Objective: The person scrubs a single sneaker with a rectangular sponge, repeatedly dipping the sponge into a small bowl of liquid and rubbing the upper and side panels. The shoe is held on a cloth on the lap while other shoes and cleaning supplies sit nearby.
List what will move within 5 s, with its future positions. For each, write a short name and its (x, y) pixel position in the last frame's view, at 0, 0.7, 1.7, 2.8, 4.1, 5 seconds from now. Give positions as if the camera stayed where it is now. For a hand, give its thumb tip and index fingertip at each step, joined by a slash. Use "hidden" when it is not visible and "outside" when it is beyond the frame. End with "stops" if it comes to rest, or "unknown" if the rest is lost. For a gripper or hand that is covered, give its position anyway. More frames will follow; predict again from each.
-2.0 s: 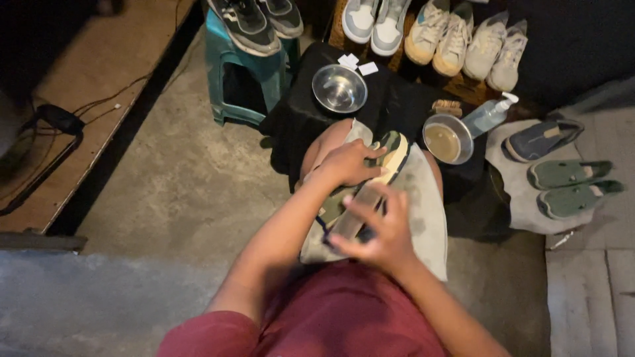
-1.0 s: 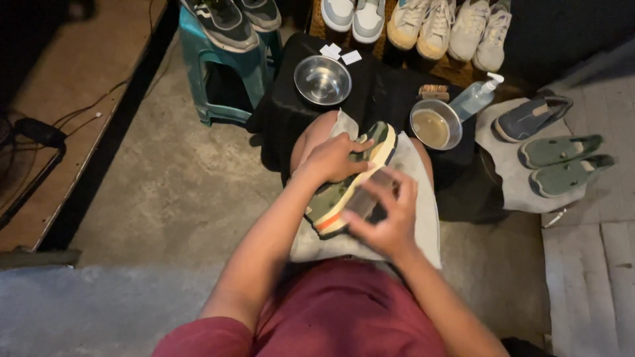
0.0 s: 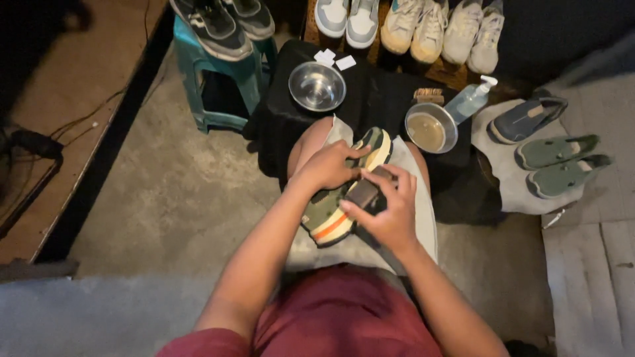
rectangular dark-bristled scrub brush: (368, 191) (365, 188) (354, 211) (362, 194) (352, 220) (368, 187)
right hand: (342, 207)/(363, 174) (337, 204)/(363, 181) (326, 240)/(350, 201) (335, 210)/(363, 184) (329, 254)/(340, 213) (347, 200)/(361, 171)

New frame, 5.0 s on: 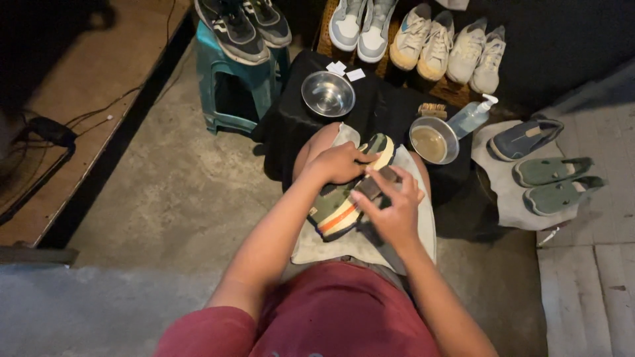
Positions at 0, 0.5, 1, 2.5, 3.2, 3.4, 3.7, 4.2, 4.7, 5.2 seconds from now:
rectangular dark-bristled scrub brush: (374, 187) (341, 224) (377, 192) (351, 210) (346, 211) (370, 191) (374, 185) (347, 208) (370, 190) (409, 181)
right hand: (354, 198)/(369, 171) (315, 250)/(324, 213) (351, 203)/(369, 178) (325, 228)/(339, 194) (321, 233)/(331, 200) (343, 203)/(356, 176) (348, 195)/(364, 170) (325, 228)/(334, 194) (348, 202)/(360, 175) (416, 181)/(412, 160)

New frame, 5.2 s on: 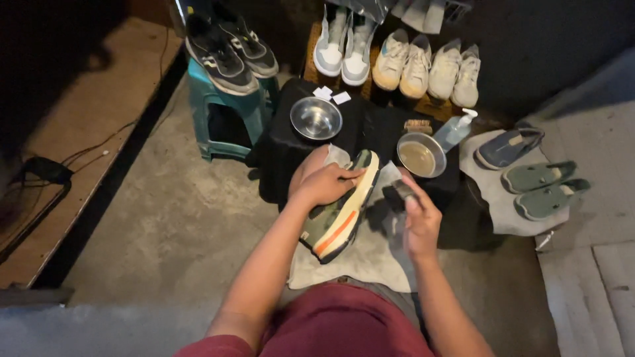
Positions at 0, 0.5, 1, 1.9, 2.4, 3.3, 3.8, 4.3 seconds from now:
rectangular dark-bristled scrub brush: (399, 195) (393, 197) (406, 194) (385, 206) (381, 212) (382, 220) (362, 212) (356, 220)
left hand: (358, 183)/(365, 174) (365, 202)/(365, 170) (360, 197)/(365, 171) (358, 184)/(363, 172) (359, 182)/(364, 170) (362, 187)/(362, 171) stops
right hand: (405, 195)/(400, 175) (411, 203)/(402, 182) (430, 197)/(411, 177) (392, 218)/(379, 194) (383, 224)/(380, 203) (374, 228)/(382, 212) (348, 228)/(361, 191) (334, 243)/(351, 205)

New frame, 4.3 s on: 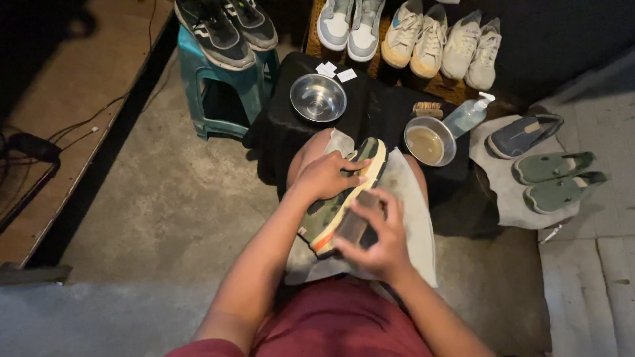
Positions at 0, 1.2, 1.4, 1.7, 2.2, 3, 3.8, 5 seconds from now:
rectangular dark-bristled scrub brush: (357, 218) (365, 197) (344, 222) (335, 239) (364, 198) (338, 240) (371, 199) (341, 242)
right hand: (332, 242)/(352, 201) (351, 201)/(371, 180) (322, 253)/(336, 206) (319, 275)/(323, 226) (348, 204)/(370, 185) (315, 270)/(330, 222) (352, 210)/(375, 186) (316, 267)/(332, 231)

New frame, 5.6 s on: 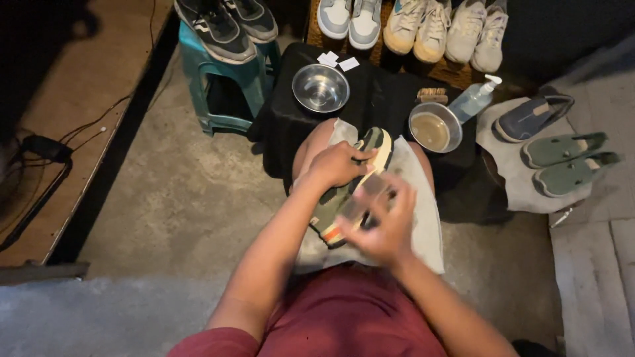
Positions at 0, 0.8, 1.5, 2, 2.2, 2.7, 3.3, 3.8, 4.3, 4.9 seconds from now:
rectangular dark-bristled scrub brush: (361, 203) (359, 209) (382, 200) (403, 178) (413, 176) (417, 181) (419, 181) (420, 181) (410, 166) (409, 139)
left hand: (373, 170)/(376, 156) (372, 169)/(374, 156) (374, 169)/(375, 156) (367, 172)/(370, 160) (370, 180)/(373, 155) (371, 196)/(373, 152) (372, 183)/(375, 158) (368, 181)/(377, 167) (370, 187)/(375, 167) (370, 186)/(373, 169)
right hand: (334, 226)/(354, 196) (336, 226)/(355, 201) (354, 215)/(377, 190) (383, 196)/(400, 171) (435, 185)/(416, 163) (442, 188)/(409, 164) (443, 187)/(411, 164) (443, 188)/(411, 164) (377, 196)/(390, 160) (378, 173)/(387, 139)

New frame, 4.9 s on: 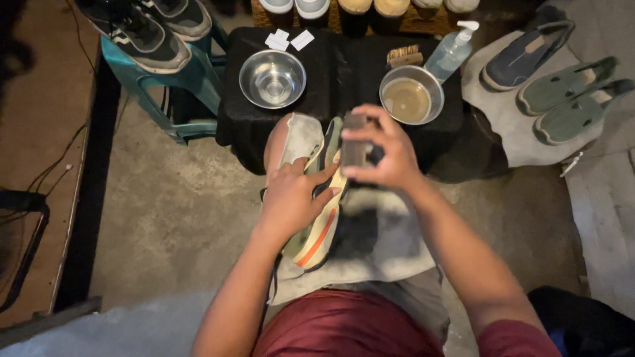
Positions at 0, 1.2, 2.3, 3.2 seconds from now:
olive green sneaker with orange-striped cream sole: (319, 195) (311, 191) (305, 186) (318, 193)
rectangular dark-bristled scrub brush: (355, 144) (343, 76) (314, 63) (322, 77)
left hand: (336, 190)/(338, 167) (325, 182)/(315, 148) (321, 182)/(309, 149) (332, 167)/(326, 145)
right hand: (340, 175)/(343, 134) (368, 46)/(341, 75) (318, 58)/(323, 32) (380, 170)/(428, 126)

